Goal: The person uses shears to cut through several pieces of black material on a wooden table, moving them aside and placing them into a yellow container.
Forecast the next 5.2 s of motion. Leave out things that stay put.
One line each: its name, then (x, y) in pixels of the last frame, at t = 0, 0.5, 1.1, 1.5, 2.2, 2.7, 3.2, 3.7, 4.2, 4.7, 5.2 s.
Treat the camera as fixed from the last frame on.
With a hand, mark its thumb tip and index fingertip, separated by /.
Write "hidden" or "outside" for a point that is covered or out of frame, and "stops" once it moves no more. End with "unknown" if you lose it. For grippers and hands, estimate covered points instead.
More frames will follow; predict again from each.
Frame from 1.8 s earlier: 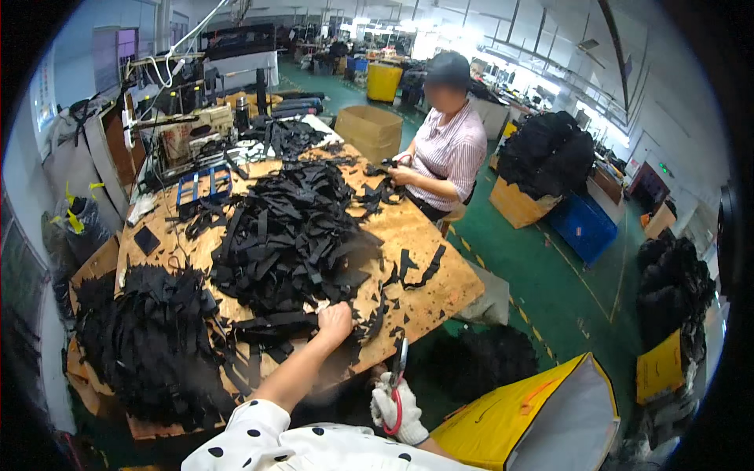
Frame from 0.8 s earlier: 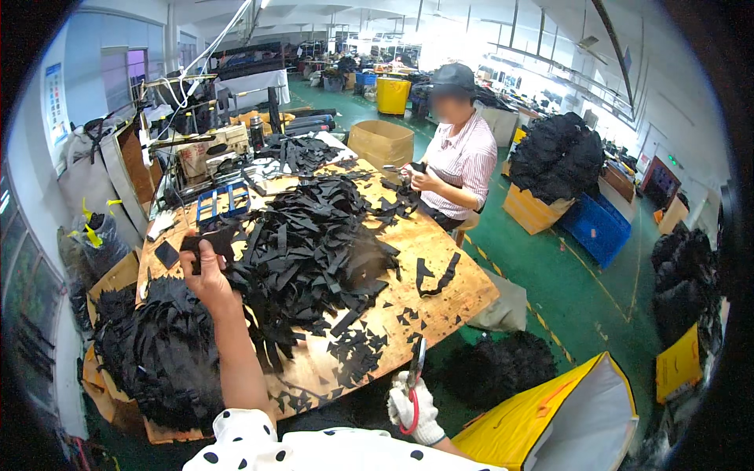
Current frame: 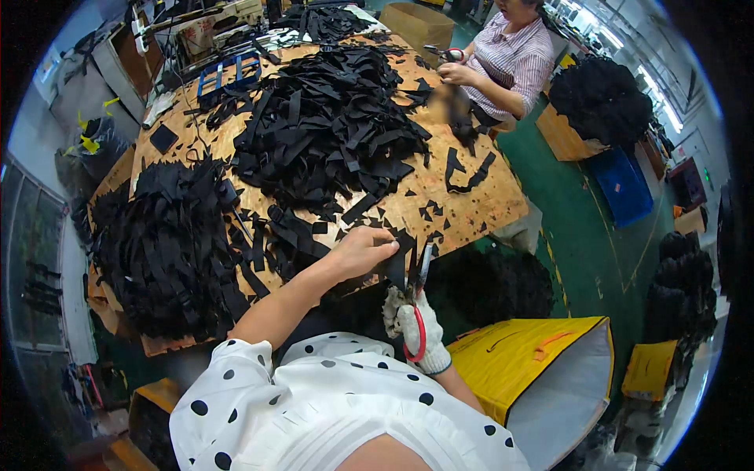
bunch of black straps: (383, 266) (392, 278) (392, 280) (395, 282) (397, 282) (397, 283) (395, 285) (308, 235) (224, 222) (235, 253) (235, 253)
bunch of black straps: hidden hidden hidden hidden hidden hidden hidden hidden (323, 196) (311, 190) (292, 224)
left hand: (395, 245)/(392, 243) (397, 253)/(392, 255) (400, 254)/(394, 254) (401, 259)/(396, 260) (401, 262)/(395, 264) (399, 264)/(395, 265) (397, 263)/(393, 268) (297, 197)/(308, 186) (297, 146)/(295, 141) (316, 201)/(310, 199) (314, 257)/(313, 255)
right hand: (398, 303)/(401, 288) (397, 305)/(401, 286) (400, 305)/(395, 289) (402, 303)/(398, 288) (407, 301)/(396, 285) (411, 301)/(392, 294) (409, 302)/(400, 282) (421, 298)/(406, 287) (416, 300)/(407, 294) (410, 301)/(402, 297) (403, 300)/(398, 295)

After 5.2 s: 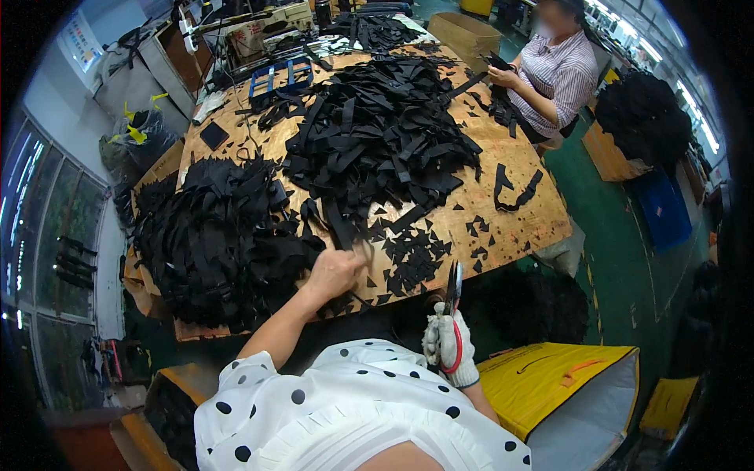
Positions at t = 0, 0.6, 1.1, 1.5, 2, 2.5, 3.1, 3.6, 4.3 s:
bunch of black straps: (339, 230) (357, 239) (348, 239) (359, 234) (412, 277) (418, 289) (419, 289) (418, 291) (396, 315)
left hand: (358, 264)/(357, 261) (374, 238)/(360, 234) (387, 246)/(373, 231) (385, 232)/(380, 223) (412, 265)/(408, 270) (418, 273)/(413, 275) (417, 275)/(415, 278) (419, 277)/(417, 281) (429, 282)/(428, 276)
right hand: (441, 313)/(438, 308) (438, 313)/(434, 307) (436, 316)/(432, 309) (438, 314)/(435, 306) (427, 317)/(427, 292) (424, 317)/(428, 291) (429, 319)/(420, 300) (430, 315)/(420, 302) (425, 311)/(437, 290)

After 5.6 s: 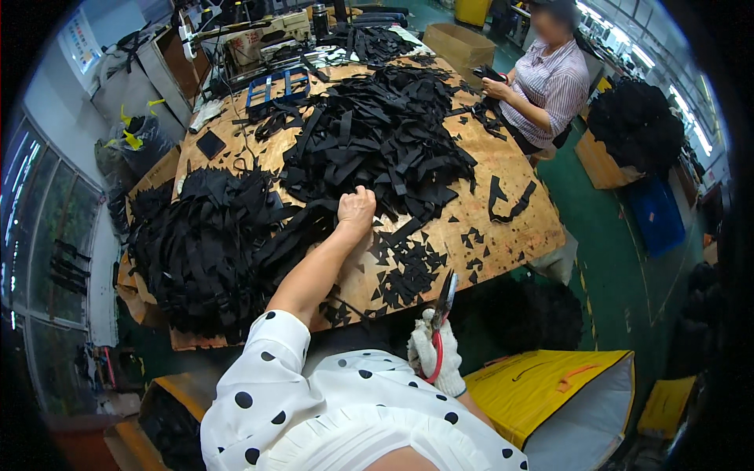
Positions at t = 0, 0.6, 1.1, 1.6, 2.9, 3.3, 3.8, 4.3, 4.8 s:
bunch of black straps: (359, 192) (359, 202) (352, 217) (318, 241) (417, 294) (422, 300) stops
left hand: (366, 199)/(365, 196) (365, 202)/(362, 203) (353, 212)/(363, 196) (300, 237)/(314, 228) (422, 273)/(414, 276) (424, 278)/(416, 280) stops
right hand: (418, 330)/(428, 314) (417, 330)/(425, 315) (417, 329)/(426, 313) (425, 325)/(431, 310) (440, 327)/(435, 315) (420, 330)/(430, 312) (425, 328)/(423, 317) (426, 326)/(424, 321) (436, 324)/(427, 315)

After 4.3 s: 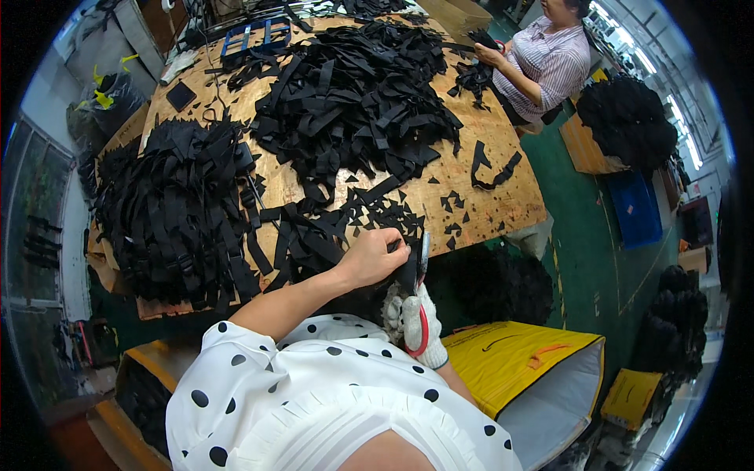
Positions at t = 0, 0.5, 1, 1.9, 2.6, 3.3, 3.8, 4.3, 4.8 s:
red-handled shears: (419, 290) (425, 287) (418, 292) (417, 290) (425, 288) (418, 287) (443, 287) (424, 281) (415, 278)
bunch of black straps: (402, 268) (399, 267) (398, 267) (401, 270) (400, 267) (399, 267) (360, 227) (109, 205) (197, 156)
left hand: (405, 247)/(398, 250) (403, 245)/(394, 248) (405, 246)/(394, 255) (403, 246)/(396, 247) (405, 243)/(397, 246) (404, 246)/(396, 248) (377, 177)/(376, 177) unknown
right hand: (403, 293)/(400, 287) (413, 291)/(403, 280) (402, 297)/(410, 272) (403, 293)/(401, 283) (416, 292)/(412, 274) (406, 294)/(408, 275) (427, 286)/(425, 275) (426, 282)/(408, 272) (405, 283)/(398, 275)

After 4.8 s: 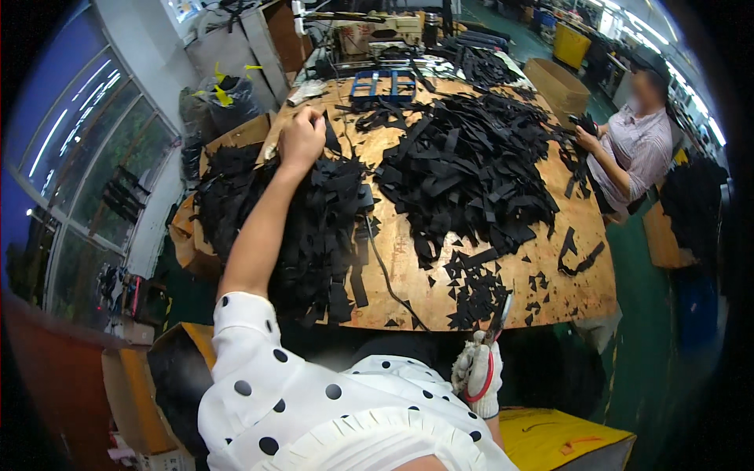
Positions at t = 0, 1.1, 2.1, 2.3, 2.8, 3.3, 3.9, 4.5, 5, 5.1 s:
red-handled shears: (491, 341) (494, 348) (505, 358) (506, 354) (503, 350) (501, 353) (502, 353) (509, 361) (507, 358) (510, 355)
bunch of black straps: (328, 183) (330, 217) (326, 213) (326, 213) hidden hidden hidden hidden hidden hidden
black straps with buckles: hidden (470, 211) (493, 201) (497, 200) (468, 240) (484, 255) stops
bunch of black straps: hidden hidden hidden hidden hidden hidden hidden (488, 222) (483, 243) (481, 270)
left hand: (321, 114)/(316, 112) (358, 167)/(359, 160) (478, 191)/(484, 188) (478, 188)/(486, 184) (432, 268)/(444, 259) (415, 283)/(430, 272) (486, 295)/(488, 286) (498, 222)/(486, 211) (492, 211)/(498, 212) (492, 245)/(498, 247)
right hand: (481, 343)/(477, 336) (480, 348)/(482, 340) (491, 356)/(493, 350) (491, 354)/(493, 346) (491, 348)/(489, 342) (486, 351)/(490, 343) (488, 353)/(491, 345) (494, 362)/(497, 354) (494, 356)/(499, 346) (494, 356)/(499, 344)

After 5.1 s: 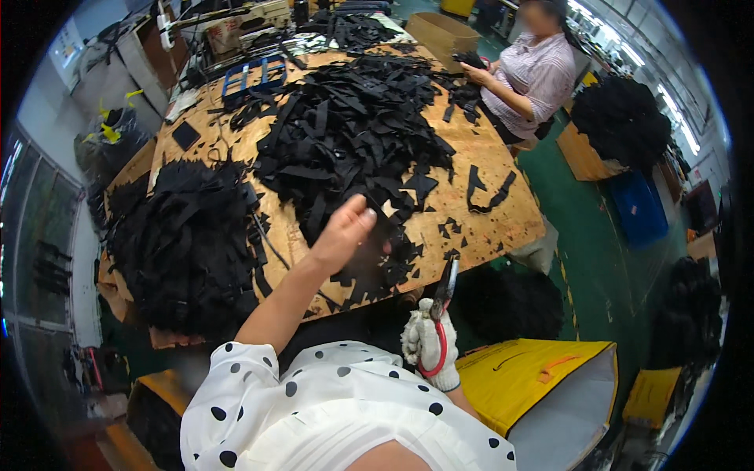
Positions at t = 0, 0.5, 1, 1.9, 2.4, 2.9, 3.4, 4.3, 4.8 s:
red-handled shears: (438, 311) (443, 298) (433, 303) (420, 319) (419, 319) (418, 318) (420, 317) (433, 308) (423, 310)
bunch of black straps: (371, 238) (401, 289) (404, 286) (407, 292) (406, 291) (404, 297) (404, 300) (363, 311) (242, 269)
left hand: (375, 208)/(383, 208) (400, 282)/(404, 278) (404, 278)/(407, 275) (406, 280)/(399, 276) (405, 278)/(399, 275) (407, 283)/(402, 280) (404, 286)/(400, 283) (373, 281)/(382, 279) (296, 231)/(299, 222)
right hand: (422, 317)/(424, 303) (419, 304)/(426, 285) (407, 309)/(423, 286) (406, 326)/(412, 304) (402, 327)/(400, 318) (406, 322)/(403, 315) (415, 320)/(403, 307) (438, 313)/(415, 303) (419, 311)/(409, 306)

